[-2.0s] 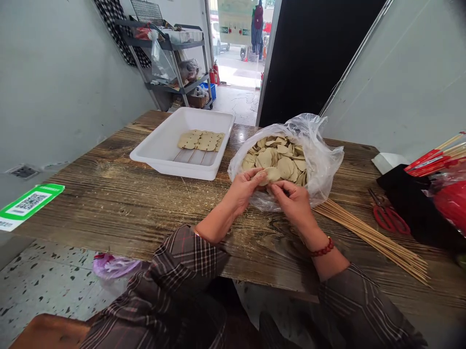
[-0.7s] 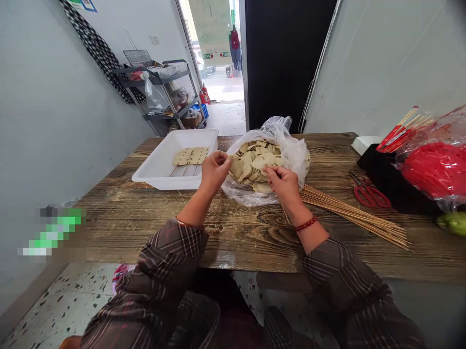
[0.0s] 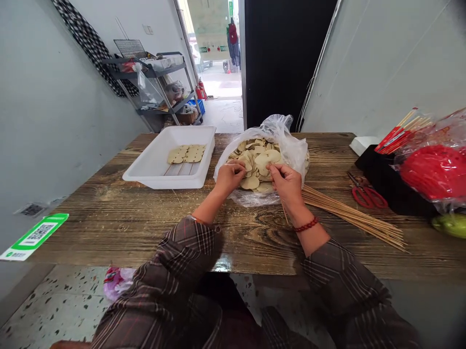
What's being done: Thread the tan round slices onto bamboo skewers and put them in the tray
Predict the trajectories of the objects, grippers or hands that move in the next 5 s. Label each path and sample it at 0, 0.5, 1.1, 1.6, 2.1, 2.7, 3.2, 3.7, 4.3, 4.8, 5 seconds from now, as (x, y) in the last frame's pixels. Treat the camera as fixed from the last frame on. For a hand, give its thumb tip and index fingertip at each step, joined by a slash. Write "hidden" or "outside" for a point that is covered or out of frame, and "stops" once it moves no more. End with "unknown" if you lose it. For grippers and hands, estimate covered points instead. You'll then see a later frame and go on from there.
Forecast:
bamboo skewer: (279, 191) (272, 190) (266, 183) (264, 183) (244, 191) stops
tan round slice: (267, 161) (260, 162) (256, 166) (255, 167) (238, 184) stops
tan round slice: (245, 167) (236, 165) (232, 170) (226, 167) (217, 164) (217, 162) (219, 163) (226, 165) stops
left hand: (245, 171)/(247, 175) (226, 160)/(225, 161) (229, 168)/(224, 169) (226, 166)/(225, 163) (217, 162)/(215, 160) (217, 164)/(214, 159) (221, 166)/(218, 160) (227, 166)/(228, 161) (225, 168)/(223, 161) (219, 164)/(219, 164) (220, 165)/(219, 165)
right hand: (270, 166)/(265, 167) (262, 170)/(259, 172) (260, 174)/(258, 175) (257, 177)/(256, 178) (243, 193)/(241, 196) stops

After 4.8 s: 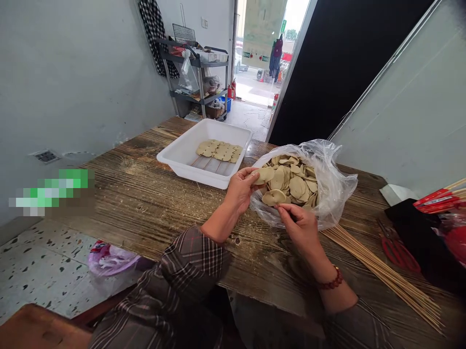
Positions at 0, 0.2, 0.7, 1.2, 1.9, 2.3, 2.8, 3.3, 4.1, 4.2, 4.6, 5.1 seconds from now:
tan round slice: (275, 198) (274, 198) (274, 198) (275, 197) (277, 195) (274, 195) (268, 192) (270, 194) (272, 190) (270, 189) (273, 192) (278, 198)
tan round slice: (263, 175) (264, 176) (266, 178) (267, 177) (269, 178) (268, 177) (262, 175) (264, 180) (268, 177) (263, 175) (268, 178) (270, 182)
left hand: (262, 172)/(258, 171) (262, 173)/(258, 172) (266, 177)/(261, 175) (264, 177)/(261, 175) (265, 172)/(264, 171) (272, 178)/(274, 173) (265, 174)/(265, 171) (272, 181)/(272, 178) (273, 178)/(276, 174) (270, 176)/(273, 172) (273, 177)/(277, 176) (280, 183)/(282, 182)

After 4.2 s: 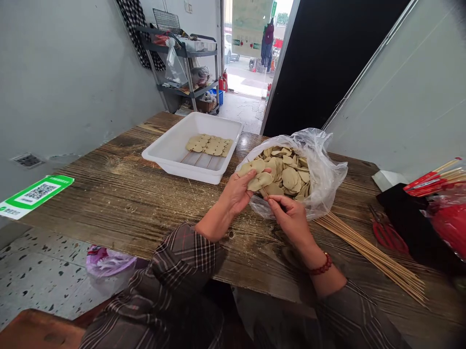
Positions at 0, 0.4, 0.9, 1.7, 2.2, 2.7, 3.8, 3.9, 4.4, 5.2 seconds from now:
bamboo skewer: (268, 198) (270, 199) (272, 199) (298, 189) (296, 187) (290, 192) (289, 208) stops
tan round slice: (261, 182) (264, 185) (269, 190) (297, 179) (294, 176) (286, 180) (285, 201) stops
tan round slice: (253, 169) (258, 171) (261, 175) (296, 163) (293, 162) (282, 167) (274, 191) stops
left hand: (260, 169)/(264, 164) (263, 170)/(267, 169) (270, 176)/(273, 174) (269, 186)/(272, 181) (271, 188)/(272, 190) (264, 174)/(259, 169) (258, 170)/(254, 166) (259, 170)/(255, 166) (259, 172)/(258, 169) (261, 173)/(256, 171)
right hand: (269, 201)/(263, 202) (270, 200)/(264, 203) (270, 199)/(267, 206) (301, 183)/(294, 184) (297, 185)/(289, 185) (291, 190)/(284, 191) (293, 210)/(287, 213) stops

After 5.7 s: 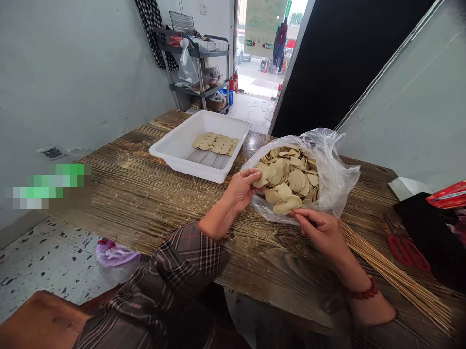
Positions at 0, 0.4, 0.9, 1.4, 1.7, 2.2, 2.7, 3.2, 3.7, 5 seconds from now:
bamboo skewer: (292, 212) (293, 212) (292, 211) (294, 209) (291, 210) (288, 213) (291, 209) (290, 211) (294, 210) (280, 211)
tan round slice: (288, 205) (288, 204) (288, 204) (289, 201) (287, 202) (283, 205) (288, 201) (285, 203) (290, 202) (277, 202)
tan round slice: (264, 174) (268, 177) (270, 176) (274, 179) (271, 180) (268, 183) (271, 181) (272, 178) (276, 174) (267, 175)
left hand: (265, 174)/(260, 174) (267, 175)/(263, 174) (267, 177)/(262, 175) (271, 174)/(268, 174) (276, 178)/(277, 181) (278, 185)/(275, 178) (276, 182)/(278, 181) (276, 183)/(274, 182) (260, 167)/(279, 171) (276, 176)/(282, 173)
right hand: (295, 217)/(289, 216) (296, 216)/(289, 214) (295, 216)/(289, 215) (297, 212)/(290, 214) (295, 214)/(288, 217) (290, 217)/(284, 219) (295, 212)/(288, 215) (293, 215)/(286, 216) (298, 214)/(291, 215) (282, 215)/(274, 216)

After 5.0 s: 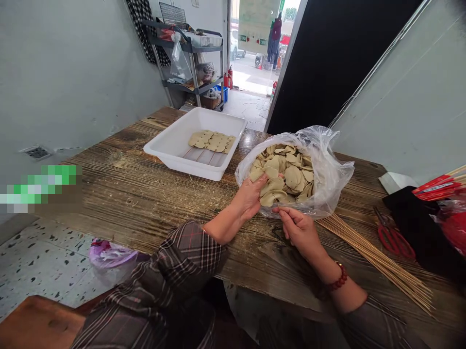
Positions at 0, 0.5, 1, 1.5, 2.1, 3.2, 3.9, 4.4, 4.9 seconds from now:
bamboo skewer: (277, 207) (282, 203) (285, 203) (317, 193) (307, 196) (289, 210) stops
tan round slice: (274, 199) (280, 193) (283, 193) (317, 182) (306, 185) (283, 201) stops
tan round slice: (272, 187) (276, 182) (275, 183) (316, 168) (304, 172) (275, 190) stops
tan round slice: (264, 173) (269, 172) (270, 172) (316, 154) (303, 160) (268, 181) stops
left hand: (273, 173)/(278, 170) (284, 183)/(282, 178) (288, 193)/(285, 189) (266, 171)/(266, 170) (268, 192)/(268, 189) (255, 163)/(252, 161) (254, 162)/(251, 158) (259, 167)/(259, 164) (256, 163)/(252, 162)
right hand: (279, 211)/(271, 212) (286, 208)/(277, 209) (285, 208)/(277, 209) (319, 199)/(308, 195) (308, 201)/(298, 198) (294, 214)/(285, 217) (293, 214)/(285, 216) stops

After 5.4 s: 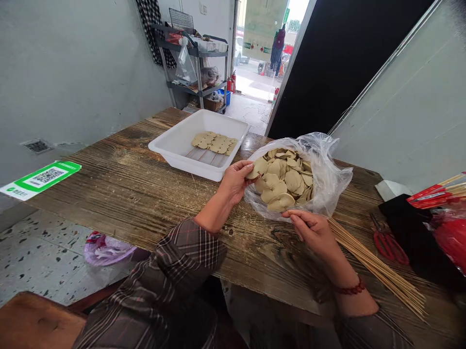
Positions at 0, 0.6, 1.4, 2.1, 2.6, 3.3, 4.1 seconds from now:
tan round slice: (274, 192) (275, 191) (277, 189) (274, 190) (273, 190) (272, 191) (278, 183)
left hand: (257, 165)/(253, 165) (259, 168)/(256, 165) (263, 166)/(261, 168) (267, 172)/(262, 169) (264, 166)/(269, 164) (269, 170)/(272, 169) (277, 182)/(279, 177)

